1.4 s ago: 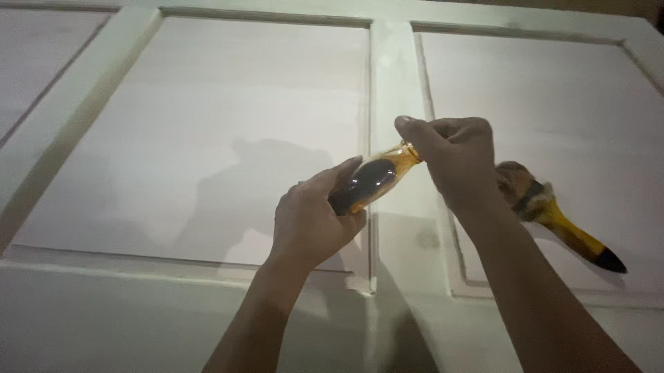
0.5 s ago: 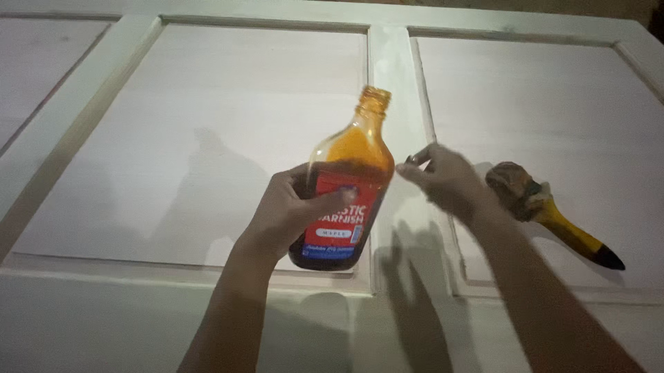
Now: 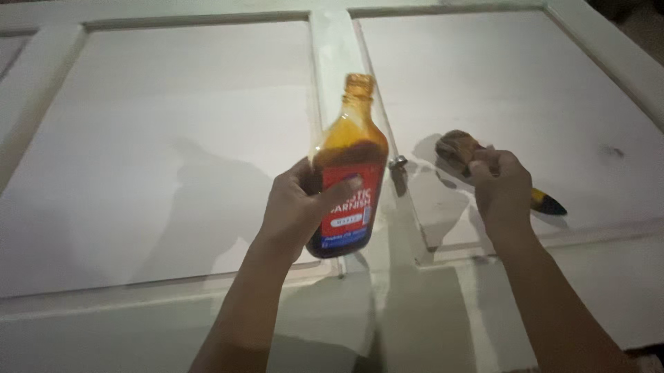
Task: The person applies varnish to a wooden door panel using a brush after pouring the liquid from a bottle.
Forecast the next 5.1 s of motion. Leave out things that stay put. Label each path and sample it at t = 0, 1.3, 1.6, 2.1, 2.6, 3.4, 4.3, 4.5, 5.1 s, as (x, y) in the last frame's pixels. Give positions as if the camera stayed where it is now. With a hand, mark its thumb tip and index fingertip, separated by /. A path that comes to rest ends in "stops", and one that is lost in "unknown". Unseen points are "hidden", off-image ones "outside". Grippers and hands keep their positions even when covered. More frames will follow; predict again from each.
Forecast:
glass varnish bottle with red label: (348, 178) (441, 201) (443, 211) (455, 207) (452, 221) (398, 203) (370, 207) (381, 205) (472, 194)
paintbrush with yellow and black handle: (500, 176) (592, 158) (612, 139) (631, 180) (600, 195) (620, 314) (588, 329) (526, 335) outside
left hand: (356, 186)/(347, 167) (467, 207)/(431, 179) (473, 221)/(434, 199) (480, 220)/(448, 196) (469, 233)/(445, 196) (429, 224)/(385, 191) (407, 227)/(355, 213) (415, 216)/(373, 210) (505, 206)/(468, 190)
right hand: (473, 162)/(479, 158) (534, 148)/(530, 163) (615, 126)/(579, 134) (604, 165)/(559, 170) (604, 168)/(557, 173) (564, 281)/(522, 257) (543, 301)/(540, 277) (477, 323)/(471, 286) outside

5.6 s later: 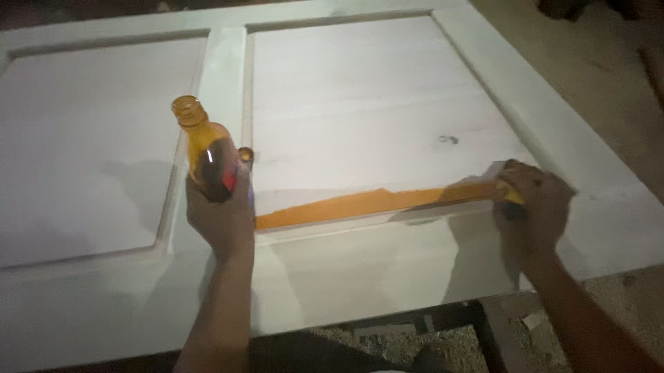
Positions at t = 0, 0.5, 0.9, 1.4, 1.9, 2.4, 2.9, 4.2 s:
glass varnish bottle with red label: (213, 161) (193, 154) (201, 167) (187, 164) (177, 168) (273, 133) (332, 126) (194, 118)
paintbrush with yellow and black handle: (510, 191) (311, 226) (283, 234) (409, 206) (269, 235) (442, 184) (480, 182) (296, 170)
left hand: (244, 167)/(206, 162) (225, 170)/(189, 164) (232, 183)/(198, 174) (217, 173)/(185, 166) (210, 181)/(179, 171) (296, 156)/(278, 149) (354, 148)/(337, 139) (222, 137)/(197, 127)
right hand: (496, 187)/(501, 173) (297, 222)/(298, 212) (272, 242)/(261, 225) (389, 203)/(391, 192) (255, 239)/(247, 225) (437, 178)/(435, 182) (468, 178)/(466, 168) (281, 190)/(271, 157)

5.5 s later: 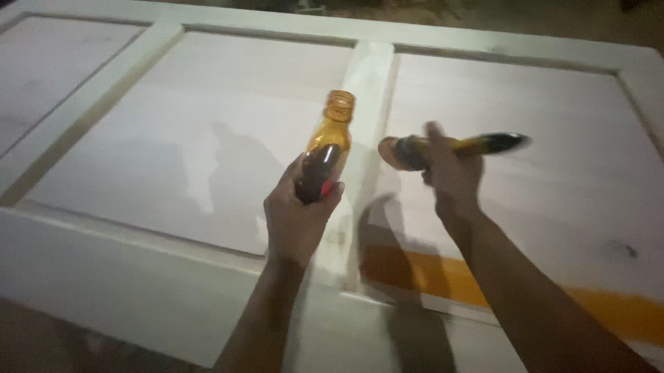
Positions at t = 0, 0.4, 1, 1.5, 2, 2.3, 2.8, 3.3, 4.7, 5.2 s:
glass varnish bottle with red label: (324, 155) (397, 169) (388, 158) (337, 169) (335, 169) (337, 167) (334, 169) (338, 170) (550, 208) (545, 222)
paintbrush with yellow and black handle: (451, 148) (566, 161) (539, 153) (417, 188) (430, 290) (547, 304) (428, 303) (425, 295) outside outside
left hand: (339, 183)/(311, 149) (380, 201)/(380, 151) (378, 189)/(374, 143) (358, 193)/(331, 168) (356, 190)/(329, 170) (359, 190)/(335, 169) (359, 187)/(327, 164) (364, 184)/(331, 164) (561, 245)/(541, 213) (520, 251)/(531, 204)
right hand: (419, 132)/(418, 140) (572, 146)/(537, 142) (544, 135)/(503, 132) (396, 186)/(389, 178) (410, 287)/(407, 267) (521, 291)/(521, 271) (414, 284)/(411, 272) (424, 285)/(422, 281) outside/(654, 323) outside

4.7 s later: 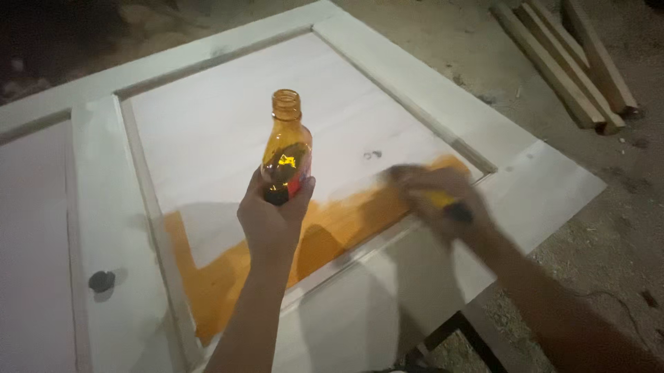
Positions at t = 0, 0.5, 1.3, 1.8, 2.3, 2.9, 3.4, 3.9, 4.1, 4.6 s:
glass varnish bottle with red label: (286, 157) (301, 168) (305, 190) (293, 178) (299, 173) (306, 166) (290, 161) (248, 181) (246, 180) (235, 184)
paintbrush with yellow and black handle: (430, 194) (448, 127) (425, 137) (353, 248) (413, 203) (424, 230) (382, 222) (417, 183) (447, 152) (317, 234)
left hand: (308, 180)/(286, 164) (298, 200)/(287, 159) (321, 213)/(300, 190) (315, 198)/(290, 178) (320, 193)/(298, 174) (330, 188)/(304, 167) (314, 187)/(294, 173) (277, 202)/(249, 188) (274, 207)/(250, 193) (265, 210)/(244, 199)
right hand: (408, 193)/(401, 193) (434, 111)/(428, 113) (420, 119)/(400, 126) (340, 244)/(338, 225) (400, 201)/(391, 189) (413, 221)/(407, 205) (366, 217)/(360, 204) (396, 179)/(390, 175) (425, 147)/(427, 140) (305, 242)/(293, 227)

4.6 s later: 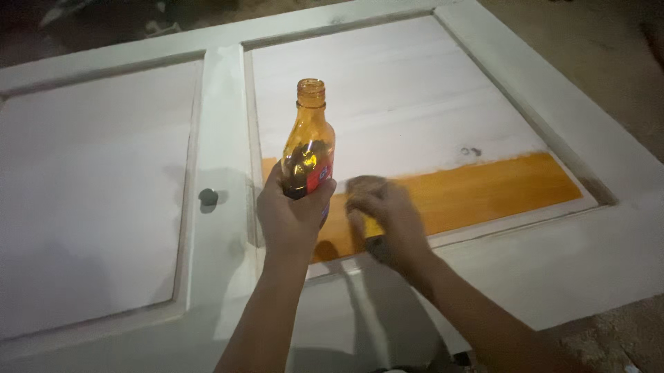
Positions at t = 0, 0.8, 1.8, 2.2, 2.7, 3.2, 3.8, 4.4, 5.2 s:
glass varnish bottle with red label: (308, 153) (289, 162) (256, 191) (284, 193) (247, 187) (195, 189) (198, 203) (202, 201) (290, 162)
paintbrush with yellow and black handle: (370, 218) (495, 179) (376, 168) (387, 150) (401, 202) (292, 239) (512, 165) (460, 180) (461, 167)
left hand: (330, 183)/(312, 169) (310, 192)/(287, 171) (239, 228)/(240, 189) (298, 212)/(282, 185) (273, 204)/(249, 186) (228, 204)/(191, 186) (229, 210)/(197, 202) (233, 207)/(202, 198) (318, 176)/(299, 162)
right hand: (357, 223)/(349, 206) (482, 174)/(480, 165) (353, 161)/(343, 158) (399, 136)/(372, 144) (391, 186)/(387, 173) (284, 245)/(269, 227) (491, 157)/(488, 149) (434, 171)/(432, 167) (444, 166)/(441, 160)

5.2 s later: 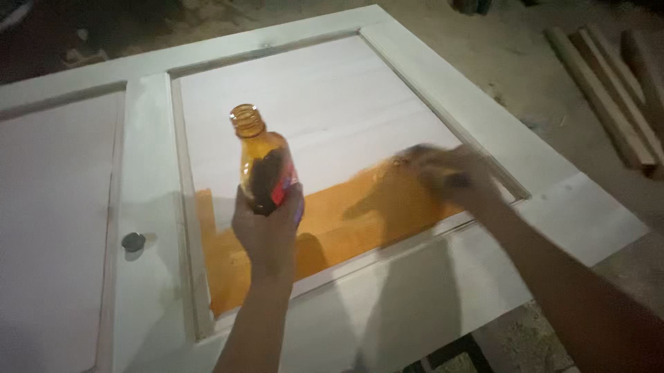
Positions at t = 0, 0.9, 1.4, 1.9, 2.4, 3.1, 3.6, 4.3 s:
glass varnish bottle with red label: (268, 171) (148, 216) (187, 197) (243, 179) (211, 188) (210, 173) (140, 180) (149, 180)
paintbrush with yellow and black handle: (438, 170) (287, 225) (319, 220) (424, 168) (339, 142) (311, 126) (259, 228) (353, 197)
left hand: (297, 186)/(277, 171) (189, 227)/(154, 217) (227, 212)/(194, 198) (267, 206)/(243, 187) (218, 222)/(193, 185) (218, 207)/(189, 166) (173, 185)/(136, 178) (184, 187)/(137, 180)
right hand: (421, 170)/(418, 164) (274, 235)/(265, 228) (309, 236)/(297, 216) (420, 174)/(417, 160) (325, 128)/(311, 135) (295, 108)/(279, 112) (256, 228)/(237, 213) (341, 185)/(343, 175)

